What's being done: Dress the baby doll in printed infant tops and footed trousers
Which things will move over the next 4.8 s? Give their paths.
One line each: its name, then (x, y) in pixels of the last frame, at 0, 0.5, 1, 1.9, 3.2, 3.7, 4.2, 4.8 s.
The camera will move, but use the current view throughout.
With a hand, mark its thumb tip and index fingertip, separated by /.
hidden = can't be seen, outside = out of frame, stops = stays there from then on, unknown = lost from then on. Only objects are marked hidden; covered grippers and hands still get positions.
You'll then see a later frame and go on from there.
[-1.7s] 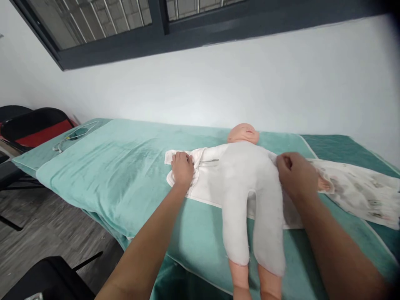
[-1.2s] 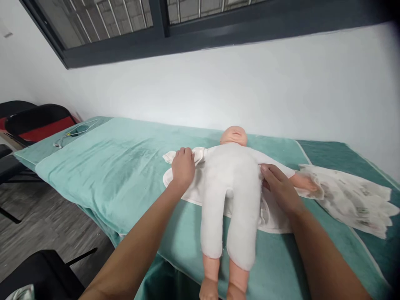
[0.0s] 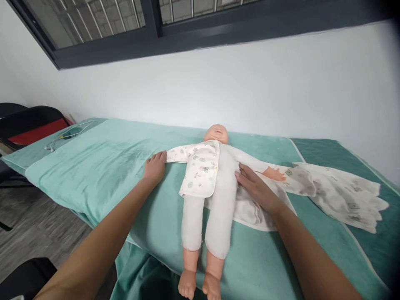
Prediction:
baby doll: (214, 182) (214, 182) (214, 182) (213, 183) (203, 182) (217, 183) (211, 179) (211, 182)
printed infant top: (204, 169) (204, 169) (204, 169) (248, 192) (253, 188) (234, 174) (219, 169) (213, 172)
left hand: (163, 161)/(167, 152) (164, 174)/(174, 162) (186, 197)/(186, 190) (223, 151)/(223, 147) (243, 167)/(240, 160) (226, 143)/(235, 144) (222, 150)/(216, 145) (184, 169)/(187, 167)

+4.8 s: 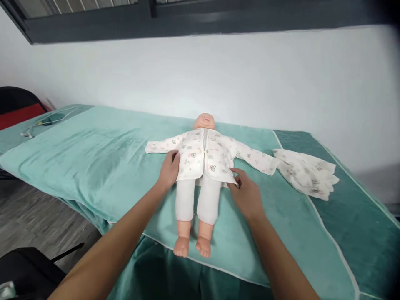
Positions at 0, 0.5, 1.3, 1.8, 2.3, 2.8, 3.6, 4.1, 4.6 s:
baby doll: (204, 164) (197, 165) (189, 163) (196, 160) (204, 150) (204, 154) (177, 151) stops
printed infant top: (206, 155) (199, 157) (190, 155) (198, 153) (205, 143) (206, 145) (179, 147) stops
printed infant trousers: (306, 172) (306, 172) (306, 172) (306, 172) (306, 172) (306, 172) (295, 167) (282, 161) (164, 272)
left hand: (179, 153)/(181, 152) (178, 176)/(180, 168) (170, 152)/(172, 152) (182, 144)/(187, 151) (192, 138)/(199, 139) (189, 143)/(193, 143) (179, 166)/(178, 160) (185, 174)/(185, 165) unknown
right hand: (231, 180)/(230, 171) (229, 186)/(232, 176) (219, 179)/(214, 163) (229, 153)/(231, 158) (230, 148)/(233, 140) (234, 151)/(233, 148) unknown

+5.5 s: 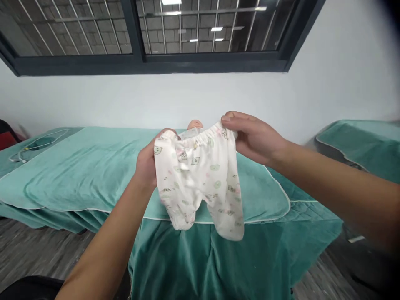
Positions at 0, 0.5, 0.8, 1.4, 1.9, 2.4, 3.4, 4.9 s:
printed infant trousers: (200, 175) (205, 171) (201, 170) (201, 175) (198, 172) (200, 168) (202, 172) (199, 189)
left hand: (165, 139)/(174, 139) (201, 147)/(197, 156) (190, 131)/(196, 140) (200, 141)/(206, 144) (200, 149)/(205, 148) (194, 143)/(201, 143) (201, 150)/(203, 161) (210, 167)/(209, 170)
right hand: (223, 119)/(234, 131) (214, 124)/(211, 137) (208, 130)/(200, 139) (209, 137)/(199, 139) (205, 159)/(194, 155) (212, 145)/(200, 145) (212, 156)/(203, 158) (214, 172)/(213, 171)

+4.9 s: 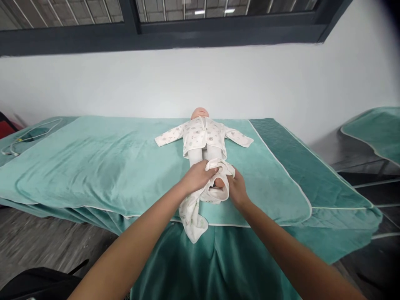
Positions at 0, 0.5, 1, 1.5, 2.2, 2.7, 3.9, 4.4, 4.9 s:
printed infant trousers: (204, 192) (208, 184) (209, 181) (206, 169) (206, 162) (204, 166) (203, 168) (205, 165) (205, 164)
left hand: (218, 166)/(216, 169) (227, 158)/(226, 160) (222, 155)/(219, 152) (211, 145)/(206, 146) (205, 153)/(200, 154) (198, 146)/(193, 152) (198, 146)/(195, 149) (205, 154)/(202, 147) (198, 147)/(196, 151)

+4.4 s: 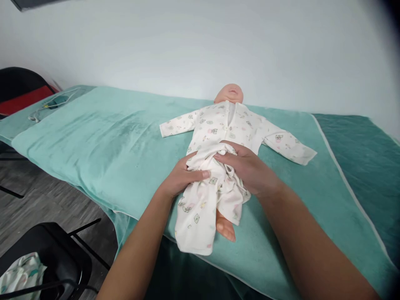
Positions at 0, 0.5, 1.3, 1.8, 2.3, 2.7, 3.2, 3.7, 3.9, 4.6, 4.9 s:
printed infant trousers: (208, 193) (207, 193) (209, 189) (214, 187) (212, 190) (215, 191) (221, 228) (221, 236) (214, 232) (214, 227) (212, 219)
left hand: (212, 176)/(213, 156) (203, 160)/(202, 162) (200, 161)/(200, 161) (201, 173)/(210, 167) (196, 165)/(205, 161) (200, 166)/(206, 158) (210, 226)/(211, 210) (206, 245)/(206, 241) (191, 233)/(190, 237) (195, 210)/(202, 207) (194, 185)/(198, 188)
right hand: (213, 156)/(208, 153) (208, 185)/(198, 176) (208, 189)/(200, 176) (213, 162)/(206, 156) (209, 188)/(198, 170) (207, 174)/(197, 164) (218, 204)/(224, 199) (218, 213)/(215, 205) (209, 211)/(218, 205) (205, 208)/(224, 203) (208, 205)/(213, 199)

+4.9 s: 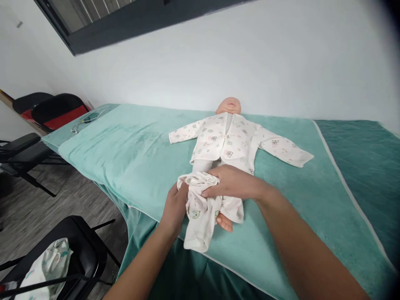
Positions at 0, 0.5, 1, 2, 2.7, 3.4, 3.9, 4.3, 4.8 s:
printed infant trousers: (206, 207) (204, 193) (204, 209) (206, 200) (208, 186) (206, 188) (203, 192) (206, 191) (206, 188)
left hand: (192, 178)/(197, 183) (195, 153)/(190, 167) (179, 186)/(174, 185) (188, 183)/(193, 191) (189, 162)/(184, 174) (175, 168)/(177, 172) (188, 198)/(187, 210) (186, 183)/(186, 194) (184, 182)/(184, 190)
right hand: (203, 194)/(209, 191) (207, 180)/(205, 178) (211, 208)/(214, 198) (207, 183)/(206, 181) (213, 173)/(211, 173) (201, 170)/(208, 169) (199, 196)/(193, 173) (205, 179)/(197, 172) (202, 173)/(197, 166)

